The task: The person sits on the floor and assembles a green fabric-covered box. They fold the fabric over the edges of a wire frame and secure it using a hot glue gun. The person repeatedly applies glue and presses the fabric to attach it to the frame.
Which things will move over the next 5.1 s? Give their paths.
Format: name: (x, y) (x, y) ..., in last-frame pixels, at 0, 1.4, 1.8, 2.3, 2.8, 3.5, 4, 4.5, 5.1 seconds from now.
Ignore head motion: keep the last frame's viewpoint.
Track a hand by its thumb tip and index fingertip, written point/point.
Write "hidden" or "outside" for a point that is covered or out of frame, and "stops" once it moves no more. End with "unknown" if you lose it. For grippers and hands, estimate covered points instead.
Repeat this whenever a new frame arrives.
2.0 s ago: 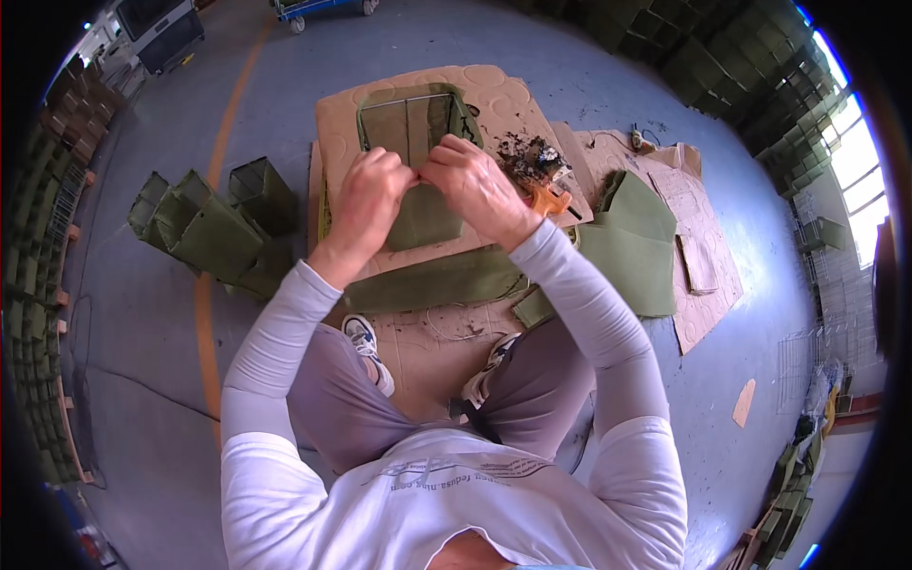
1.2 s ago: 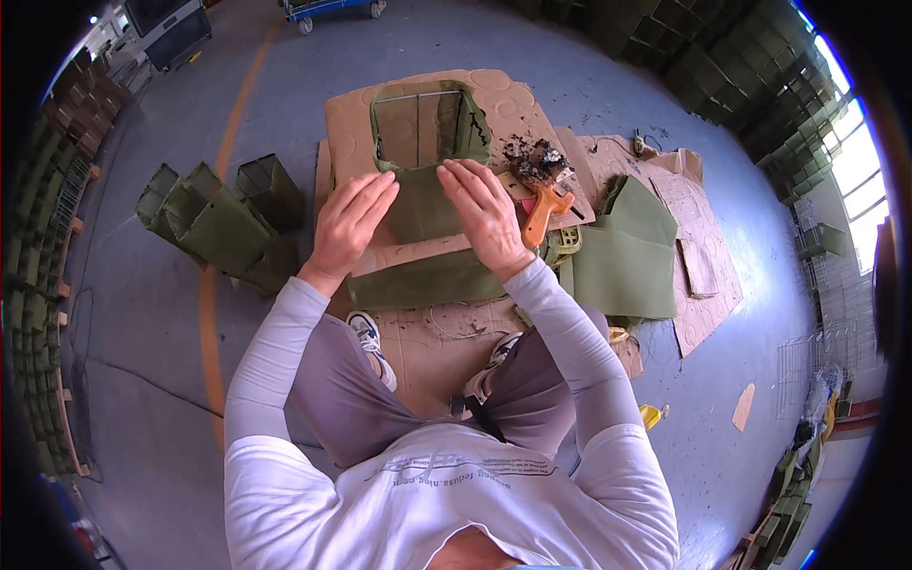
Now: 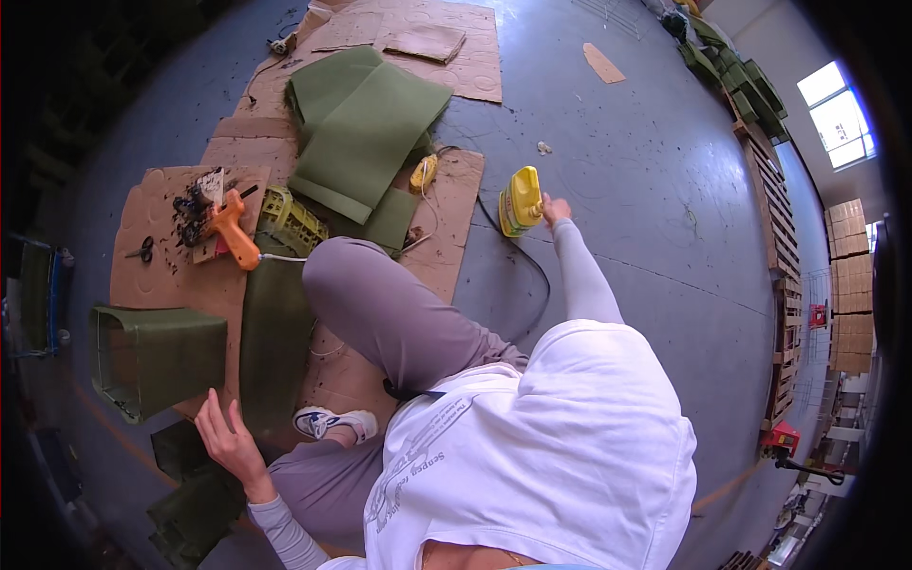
left hand: (230, 403)/(212, 389) (239, 455)/(162, 348) (93, 452)/(82, 423) (120, 408)/(125, 396) (167, 385)/(143, 371) (159, 369)/(138, 351) (140, 358)/(125, 347) (173, 390)/(161, 386) (167, 372)/(147, 344)
right hand: (541, 191)/(548, 203) (123, 269)/(92, 260) (165, 379)/(138, 361) (159, 326)/(139, 321) (161, 340)/(150, 345) (159, 349)/(147, 350) (180, 364)/(167, 367) (173, 364)/(164, 364) (177, 359)/(172, 356)

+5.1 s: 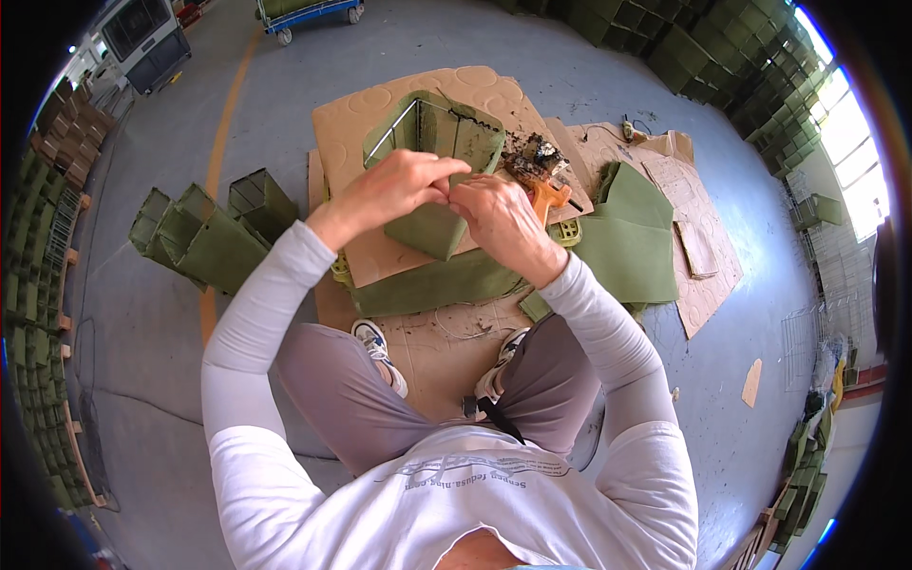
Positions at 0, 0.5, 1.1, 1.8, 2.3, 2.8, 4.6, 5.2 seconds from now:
left hand: (439, 197)/(466, 169) (398, 197)/(413, 175) (442, 191)/(456, 165) (430, 183)/(436, 169) (417, 200)/(426, 188) (433, 175)/(443, 161) (381, 154)/(403, 135) (427, 184)/(437, 145)
right hand: (460, 206)/(461, 199) (457, 215)/(448, 192) (453, 213)/(463, 201) (450, 214)/(442, 195) (451, 215)/(447, 203) (445, 213)/(441, 199) (402, 179)/(396, 160) (450, 182)/(440, 166)

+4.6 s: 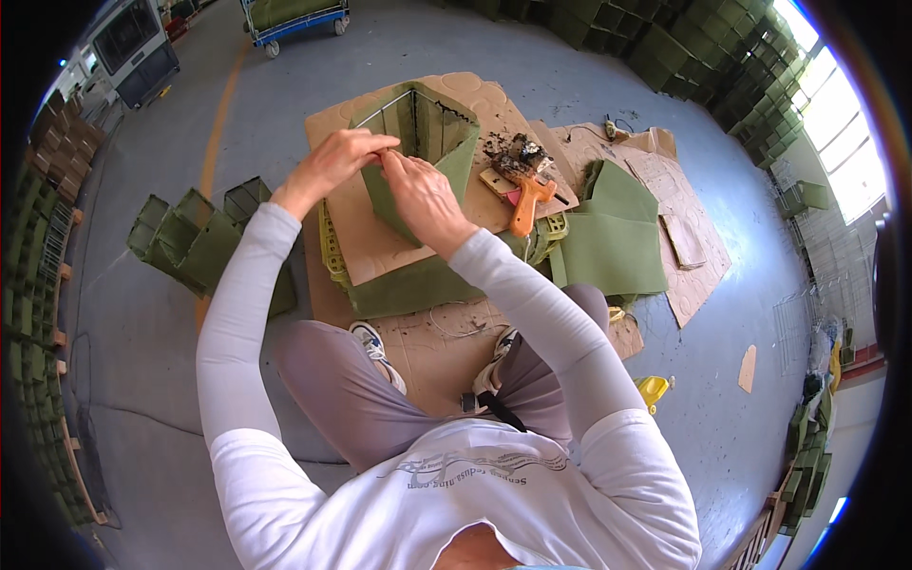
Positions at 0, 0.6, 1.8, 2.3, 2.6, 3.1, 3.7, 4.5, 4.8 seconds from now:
left hand: (376, 157)/(396, 138) (420, 183)/(428, 146) (408, 183)/(410, 159) (437, 192)/(443, 164) (426, 182)/(438, 152) (449, 187)/(451, 157) (401, 191)/(402, 144) (414, 173)/(410, 145) (420, 183)/(427, 155)
right hand: (396, 179)/(390, 161) (441, 181)/(431, 166) (473, 203)/(460, 182) (467, 195)/(455, 180) (456, 194)/(452, 182) (475, 174)/(467, 158) (436, 189)/(423, 173) (455, 138)/(451, 123) (455, 171)/(442, 156)

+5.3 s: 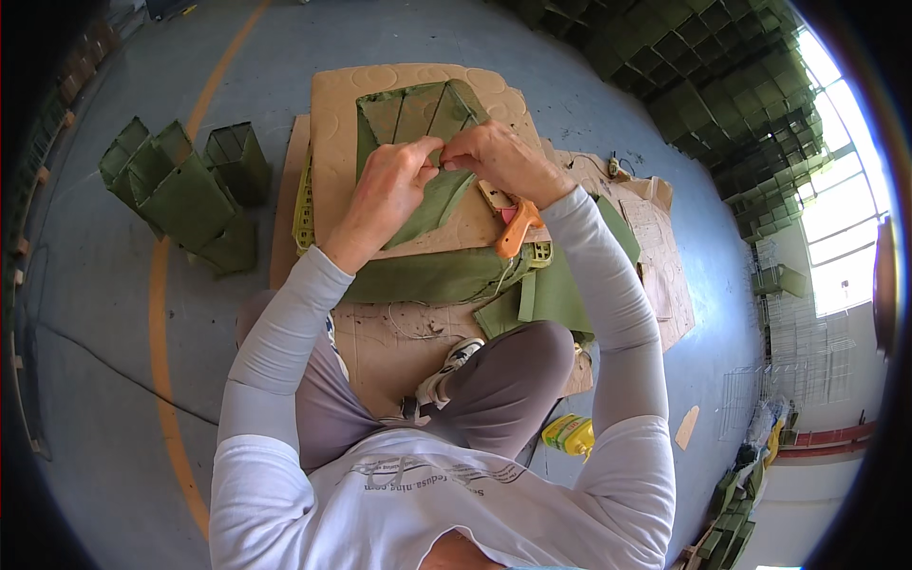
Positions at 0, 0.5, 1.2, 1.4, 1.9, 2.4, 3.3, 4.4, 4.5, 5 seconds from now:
green fabric-covered wire box: (419, 154) (427, 148) (425, 155) (423, 155) (422, 156) (425, 154) (426, 158) (449, 158) stops
left hand: (430, 166)/(438, 141) (440, 172)/(451, 142) (420, 137)/(418, 107) (421, 177)/(429, 142) (420, 157)/(429, 130) (416, 180)/(434, 150) (425, 175)/(439, 146) (454, 155)/(474, 129) (442, 147)/(459, 120) (449, 159)/(465, 143)
right hand: (452, 161)/(450, 156) (472, 176)/(465, 153) (454, 166)/(446, 150) (450, 186)/(437, 159) (441, 154)/(432, 148) (447, 176)/(441, 159) (463, 173)/(453, 162) (460, 184)/(469, 175) stops

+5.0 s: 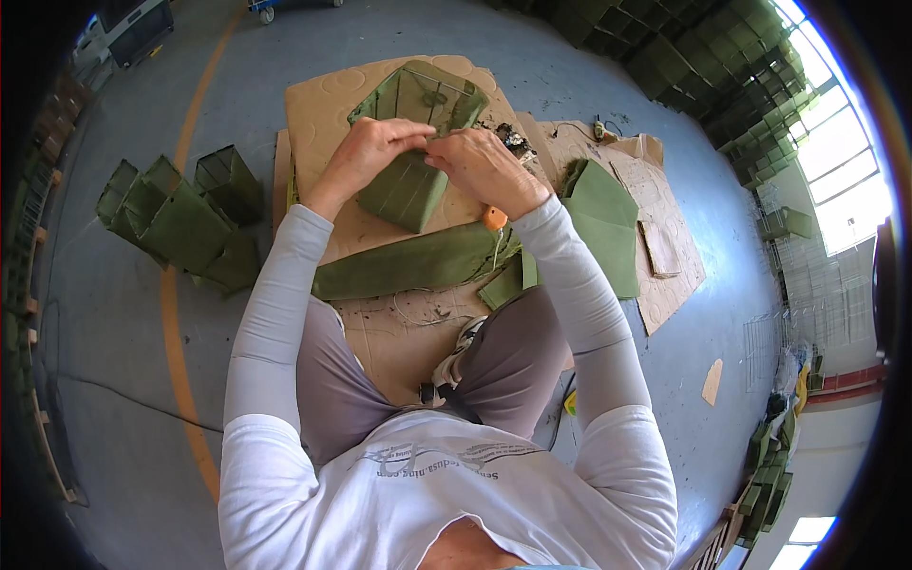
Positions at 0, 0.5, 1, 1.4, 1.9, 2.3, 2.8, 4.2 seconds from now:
green fabric-covered wire box: (416, 144) (413, 144) (412, 141) (408, 141) (410, 142) (408, 142) (410, 144) (411, 171)
left hand: (417, 143)/(430, 126) (396, 146)/(400, 130) (405, 145)/(410, 122) (325, 117)/(331, 108) (333, 114)/(356, 113) (353, 114)/(347, 103) (361, 130)/(339, 102) (420, 128)/(421, 108)
right hand: (437, 162)/(442, 154) (427, 168)/(420, 152) (423, 159)/(424, 155) (404, 152)/(408, 146) (379, 149)/(388, 151) (386, 130)/(383, 118) (366, 118)/(367, 112) (443, 124)/(459, 132)

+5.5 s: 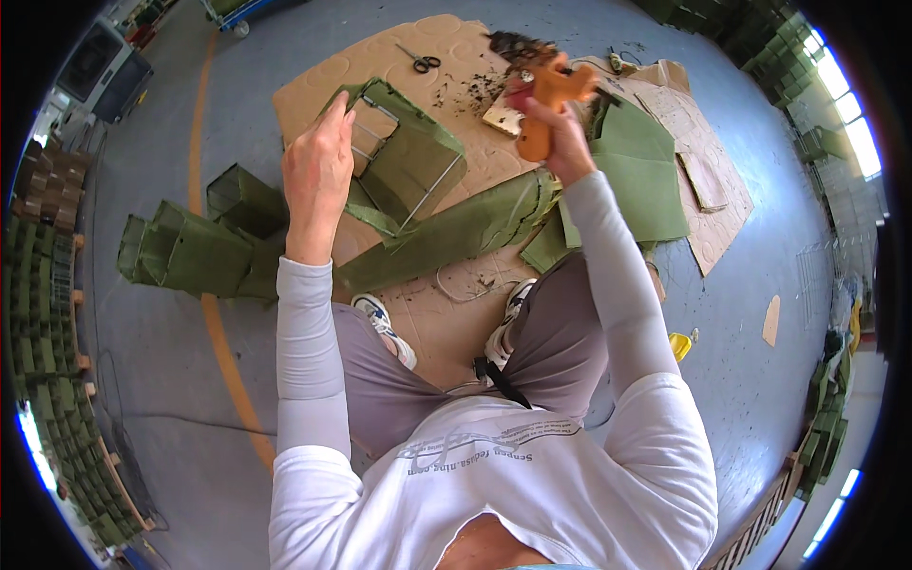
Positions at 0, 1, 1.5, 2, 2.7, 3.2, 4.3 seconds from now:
green fabric-covered wire box: (388, 160) (369, 187) (363, 188) (365, 189) (365, 190) (367, 187) (378, 185)
orange hot glue gun: (546, 88) (461, 305) (444, 325) (448, 324) (460, 323) (458, 320) (472, 325)
left hand: (349, 114)/(343, 95) (307, 183)/(299, 160) (296, 193)/(278, 173) (299, 193)/(283, 172) (297, 193)/(287, 171) (302, 191)/(293, 166) (316, 184)/(310, 161)
right hand: (528, 99)/(527, 85) (458, 349)/(453, 329) (441, 362)/(437, 324) (442, 365)/(440, 334) (451, 362)/(452, 334) (449, 361)/(447, 342) (460, 362)/(460, 334)

